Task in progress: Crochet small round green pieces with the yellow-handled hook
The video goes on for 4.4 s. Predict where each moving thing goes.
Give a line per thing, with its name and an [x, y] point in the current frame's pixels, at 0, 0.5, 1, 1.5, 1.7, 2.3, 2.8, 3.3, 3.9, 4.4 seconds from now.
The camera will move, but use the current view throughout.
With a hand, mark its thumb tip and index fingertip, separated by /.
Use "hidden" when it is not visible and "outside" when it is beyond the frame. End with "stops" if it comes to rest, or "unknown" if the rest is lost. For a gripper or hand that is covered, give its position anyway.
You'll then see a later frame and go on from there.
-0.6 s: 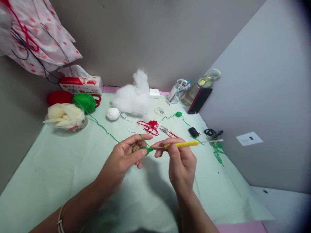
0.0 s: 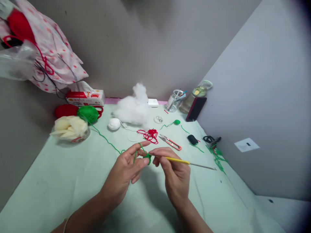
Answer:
yellow-handled crochet hook: [178, 161] [176, 153] [174, 147] [178, 166] [154, 180] [185, 160] [180, 214] [178, 184] [164, 203] [169, 173]
small round green crochet piece: [148, 159] [148, 161] [150, 159] [143, 156] [145, 155] [151, 165] [143, 184] [141, 184] [133, 173] [137, 174]
left hand: [153, 156]/[151, 143] [151, 154]/[153, 146] [152, 157]/[154, 145] [148, 155]/[147, 146] [150, 155]/[145, 142] [155, 163]/[156, 147] [155, 185]/[147, 153] [144, 181]/[145, 158] [139, 174]/[135, 156] [140, 173]/[140, 155]
right hand: [159, 155]/[152, 154] [165, 151]/[157, 151] [168, 145]/[159, 149] [161, 160]/[152, 155] [149, 164]/[140, 157] [168, 157]/[158, 157] [158, 186]/[146, 185] [158, 176]/[149, 178] [145, 184]/[133, 180] [149, 169]/[139, 169]

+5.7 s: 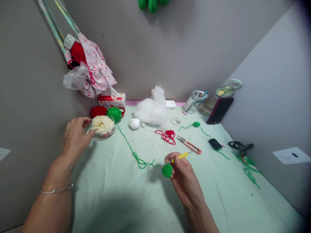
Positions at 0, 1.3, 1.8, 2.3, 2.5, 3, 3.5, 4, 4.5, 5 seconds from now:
yellow-handled crochet hook: [179, 157] [177, 156] [175, 155] [176, 155] [179, 155] [182, 156] [188, 160] [188, 162] [196, 164] [200, 171]
small round green crochet piece: [167, 171] [167, 169] [164, 168] [166, 167] [168, 166] [168, 169] [167, 167] [165, 167] [160, 165] [161, 165]
right hand: [175, 154]/[169, 159] [172, 153]/[169, 158] [170, 153]/[165, 158] [171, 153]/[168, 157] [173, 152]/[170, 155] [176, 154]/[171, 158] [177, 157]/[171, 158] [175, 158]/[170, 159] [182, 160]/[172, 162] [182, 164]/[173, 164]

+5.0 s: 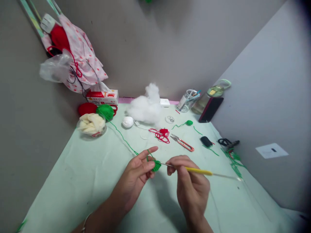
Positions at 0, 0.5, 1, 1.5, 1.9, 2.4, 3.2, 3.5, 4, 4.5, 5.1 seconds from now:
yellow-handled crochet hook: [196, 171] [191, 174] [185, 157] [169, 196] [186, 169] [185, 168] [185, 160] [186, 158] [195, 172] [169, 204] [185, 164]
left hand: [158, 161]/[158, 147] [156, 158]/[159, 150] [159, 165]/[160, 152] [162, 167]/[158, 150] [158, 164]/[158, 150] [160, 165]/[161, 151] [159, 165]/[157, 147] [159, 166]/[157, 147] [157, 167]/[155, 149] [159, 172]/[156, 149] [160, 169]/[158, 148]
right hand: [178, 164]/[169, 164] [171, 165]/[164, 161] [177, 156]/[169, 160] [162, 172]/[153, 166] [168, 163]/[161, 162] [169, 162]/[162, 162] [173, 158]/[166, 158] [178, 156]/[169, 161] [177, 167]/[168, 167] [162, 176]/[152, 169] [172, 162]/[165, 162]

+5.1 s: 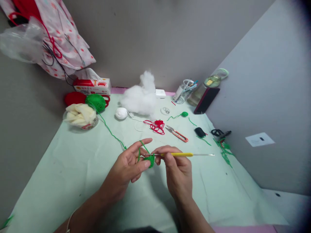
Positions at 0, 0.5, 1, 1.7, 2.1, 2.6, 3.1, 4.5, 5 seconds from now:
yellow-handled crochet hook: [179, 154] [163, 189] [179, 165] [182, 150] [185, 154] [190, 160] [189, 167] [178, 154] [181, 169]
left hand: [153, 160]/[152, 139] [154, 159]/[145, 138] [155, 158]/[151, 141] [150, 156]/[153, 144] [151, 156]/[150, 142] [150, 154]/[152, 142] [148, 151]/[154, 144] [154, 160]/[151, 138] [150, 156]/[146, 140]
right hand: [166, 152]/[158, 153] [155, 169]/[146, 161] [158, 159]/[151, 155] [170, 149]/[162, 151] [172, 151]/[162, 154] [173, 156]/[163, 156] [168, 159]/[161, 155] [166, 152]/[158, 154] [161, 162]/[152, 158]

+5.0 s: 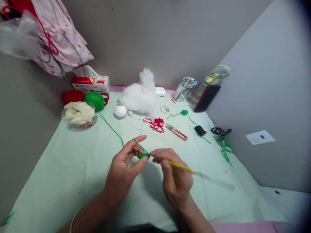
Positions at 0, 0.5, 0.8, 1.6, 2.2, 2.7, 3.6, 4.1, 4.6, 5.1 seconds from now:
yellow-handled crochet hook: [180, 166] [177, 161] [183, 167] [183, 166] [180, 155] [185, 158] [188, 161] [177, 147] [162, 188] [167, 173]
left hand: [149, 154]/[145, 138] [153, 155]/[152, 140] [150, 150]/[154, 143] [148, 153]/[147, 141] [150, 154]/[151, 139] [150, 154]/[148, 140] [149, 151]/[152, 143] [150, 154]/[151, 142] [153, 156]/[152, 141] [151, 152]/[150, 140]
right hand: [160, 159]/[151, 155] [160, 153]/[152, 153] [163, 157]/[157, 152] [165, 158]/[156, 154] [168, 152]/[159, 153] [168, 154]/[158, 152] [168, 154]/[160, 151] [170, 146]/[162, 150] [154, 163]/[144, 159] [154, 158]/[146, 154]

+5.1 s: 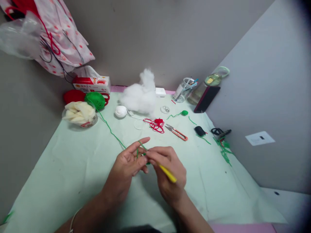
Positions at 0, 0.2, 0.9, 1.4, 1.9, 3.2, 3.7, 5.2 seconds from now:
yellow-handled crochet hook: [167, 173] [188, 158] [181, 154] [189, 167] [172, 171] [173, 176] [160, 178] [179, 154]
right hand: [154, 158]/[146, 154] [168, 152]/[160, 150] [166, 152]/[157, 152] [170, 159]/[160, 155] [158, 158]/[150, 153] [159, 162]/[150, 157] [152, 161]/[145, 154] [165, 151]/[158, 152]

